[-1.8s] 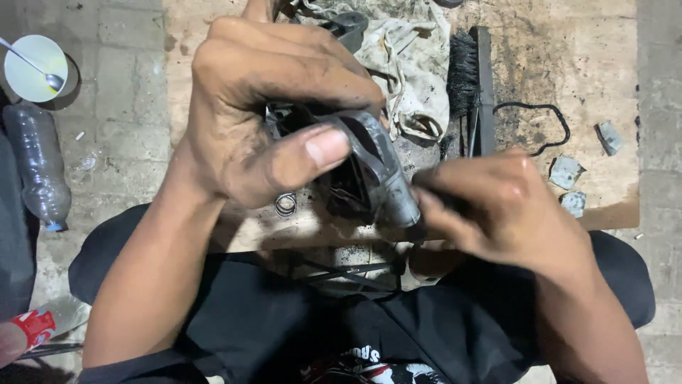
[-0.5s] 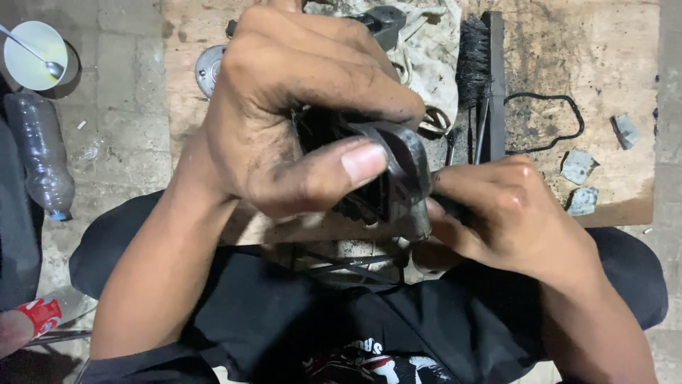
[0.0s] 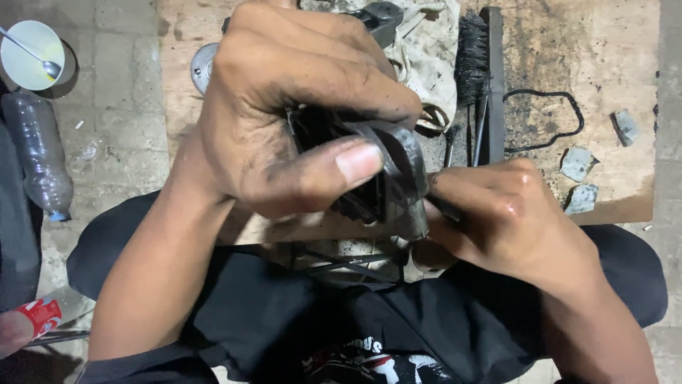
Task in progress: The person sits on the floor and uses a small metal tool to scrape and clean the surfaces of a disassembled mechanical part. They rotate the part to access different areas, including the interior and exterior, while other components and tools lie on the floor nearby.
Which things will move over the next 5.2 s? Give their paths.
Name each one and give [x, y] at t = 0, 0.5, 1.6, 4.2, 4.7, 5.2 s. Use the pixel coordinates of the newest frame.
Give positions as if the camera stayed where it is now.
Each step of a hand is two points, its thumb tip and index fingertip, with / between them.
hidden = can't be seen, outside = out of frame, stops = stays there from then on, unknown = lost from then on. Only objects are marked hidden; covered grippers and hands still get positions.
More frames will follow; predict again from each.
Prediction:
gray cast metal engine housing: [378, 187] [378, 188] [350, 146] hidden [477, 90] [481, 85]
flat metal scraper blade: [443, 208] [439, 229] [449, 192] [480, 156] [476, 162] [477, 155]
left hand: [364, 166]/[415, 121] [369, 173]/[414, 120] [341, 106]/[371, 72] unknown
right hand: [437, 223]/[427, 202] [420, 243]/[409, 224] [438, 193]/[436, 188] [473, 145]/[476, 148] [475, 152]/[477, 157] [479, 154]/[483, 151]

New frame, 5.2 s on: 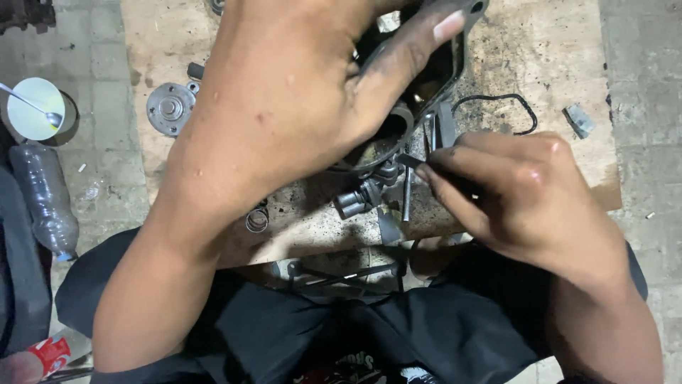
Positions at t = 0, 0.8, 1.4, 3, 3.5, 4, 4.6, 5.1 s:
gray cast metal engine housing: [401, 119] [384, 133] [383, 130] [378, 129] [385, 135] [392, 140] [375, 147] [282, 217]
flat metal scraper blade: [437, 173] [428, 178] [431, 192] [426, 200] [402, 184] [430, 170] [415, 213] [381, 235]
left hand: [434, 32]/outside [396, 55]/[379, 25] [391, 60]/[374, 30] [404, 38]/[385, 16] unknown
right hand: [440, 171]/[441, 168] [434, 186]/[428, 177] [431, 191]/[435, 190] [417, 193]/[417, 187] [410, 186]/[405, 181] [416, 177]/[426, 175] [401, 213]/[402, 214] [393, 261]/[378, 237]

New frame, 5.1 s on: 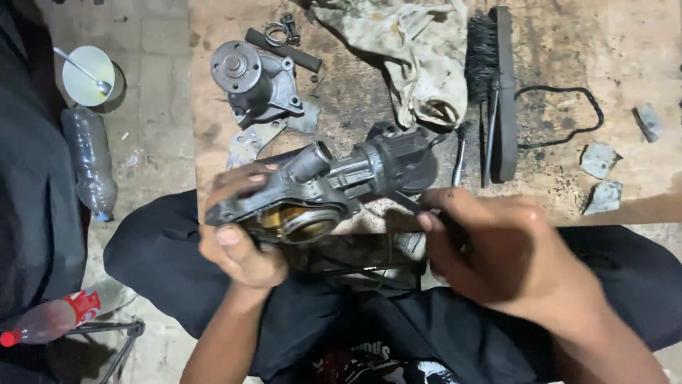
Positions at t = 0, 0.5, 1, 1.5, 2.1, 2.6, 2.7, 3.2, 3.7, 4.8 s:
gray cast metal engine housing: [330, 187] [346, 188] [346, 194] [345, 192] [344, 190] [344, 188] [343, 187] [342, 187] [346, 190] [339, 182]
flat metal scraper blade: [426, 213] [384, 217] [381, 211] [394, 199] [381, 211] [385, 217] [380, 210] [373, 204] [382, 204] [432, 220]
left hand: [232, 221]/[262, 180] [261, 249]/[279, 206] [270, 244]/[285, 202] [271, 247]/[287, 203] [272, 247]/[290, 202] [274, 245]/[294, 201] [276, 243]/[294, 202] [270, 247]/[292, 205] [272, 252]/[293, 209] [251, 238]/[274, 195]
right hand: [436, 240]/[424, 214] [403, 217]/[403, 201] [391, 234]/[393, 239] [402, 221]/[404, 231] [390, 238]/[390, 240] [398, 232]/[390, 225] [393, 237]/[386, 225] [386, 231]/[378, 226] [392, 228]/[384, 215] [430, 230]/[426, 218]

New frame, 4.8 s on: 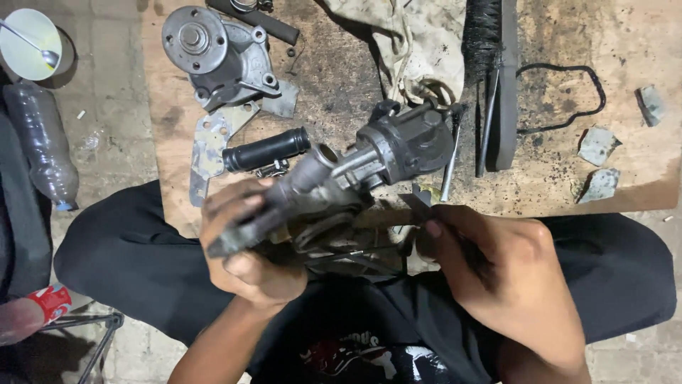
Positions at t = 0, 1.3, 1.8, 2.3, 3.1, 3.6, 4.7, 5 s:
gray cast metal engine housing: [336, 183] [318, 180] [324, 178] [324, 182] [315, 181] [324, 179] [328, 174] [329, 172]
flat metal scraper blade: [439, 224] [380, 208] [393, 224] [385, 214] [377, 209] [386, 210] [432, 189] [436, 188]
left hand: [232, 253]/[259, 199] [241, 251]/[250, 191] [256, 254]/[258, 198] [255, 255]/[261, 198] [243, 260]/[251, 202] [255, 256]/[254, 204] [236, 247]/[247, 193] [235, 248]/[249, 193]
right hand: [436, 236]/[432, 222] [393, 243]/[366, 197] [400, 247]/[388, 214] [394, 232]/[378, 200] [388, 225]/[373, 193] [398, 222]/[374, 190] [444, 220]/[419, 162] [439, 217]/[440, 175]

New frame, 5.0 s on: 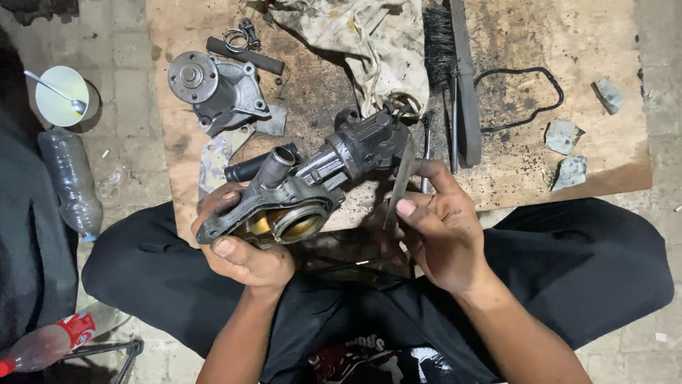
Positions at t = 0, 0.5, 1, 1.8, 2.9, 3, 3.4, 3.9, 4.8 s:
gray cast metal engine housing: [309, 179] [307, 175] [301, 120] [402, 118] [411, 116] [414, 114] [410, 121] [409, 126] [417, 126]
flat metal scraper blade: [401, 183] [402, 182] [411, 171] [403, 195] [428, 147] [424, 152] [424, 157] [430, 152] [424, 162]
left hand: [221, 240]/[235, 198] [207, 226]/[229, 185] outside [494, 26]/[481, 26] [368, 200]/[344, 146] [368, 199]/[344, 145] [367, 194]/[339, 139] [367, 181]/[331, 130] [372, 189]/[332, 132]
right hand: [404, 208]/[404, 172] [409, 199]/[419, 145] [421, 190]/[420, 175] [408, 212]/[410, 193] [444, 164]/[439, 145] [442, 165]/[434, 144] [452, 169]/[442, 143] [458, 173]/[444, 146] [452, 176]/[441, 158]

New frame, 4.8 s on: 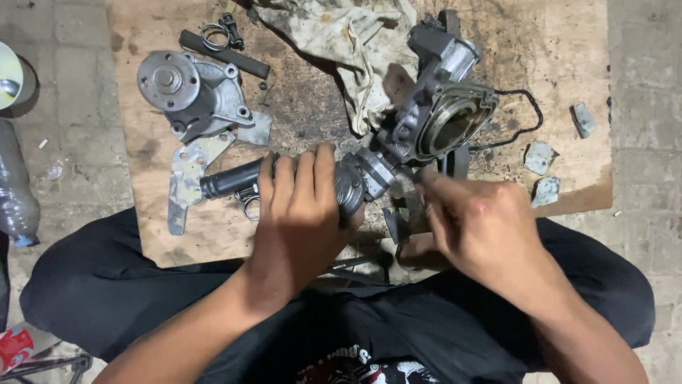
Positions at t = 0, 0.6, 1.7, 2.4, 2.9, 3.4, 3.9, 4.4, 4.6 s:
gray cast metal engine housing: [405, 139] [401, 140] [398, 140] [398, 139] [395, 133] [387, 124] [387, 123] [394, 132] [396, 134]
flat metal scraper blade: [412, 177] [424, 172] [414, 181] [410, 184] [409, 187] [407, 170] [428, 157] [415, 170] [419, 170]
left hand: [357, 202]/[319, 140] [361, 208]/[320, 142] [376, 217]/[319, 148] [372, 226]/[329, 154] [379, 227]/[324, 136] [351, 197]/[315, 128] [354, 199]/[320, 133] [366, 223]/[332, 141] [362, 215]/[334, 143]
right hand: [440, 193]/[430, 174] [441, 183]/[435, 177] [432, 197]/[425, 181] [431, 209]/[417, 189] [431, 198]/[416, 184] [419, 184]/[419, 168] [445, 176]/[441, 157] [427, 181]/[422, 183] [439, 174]/[428, 178]

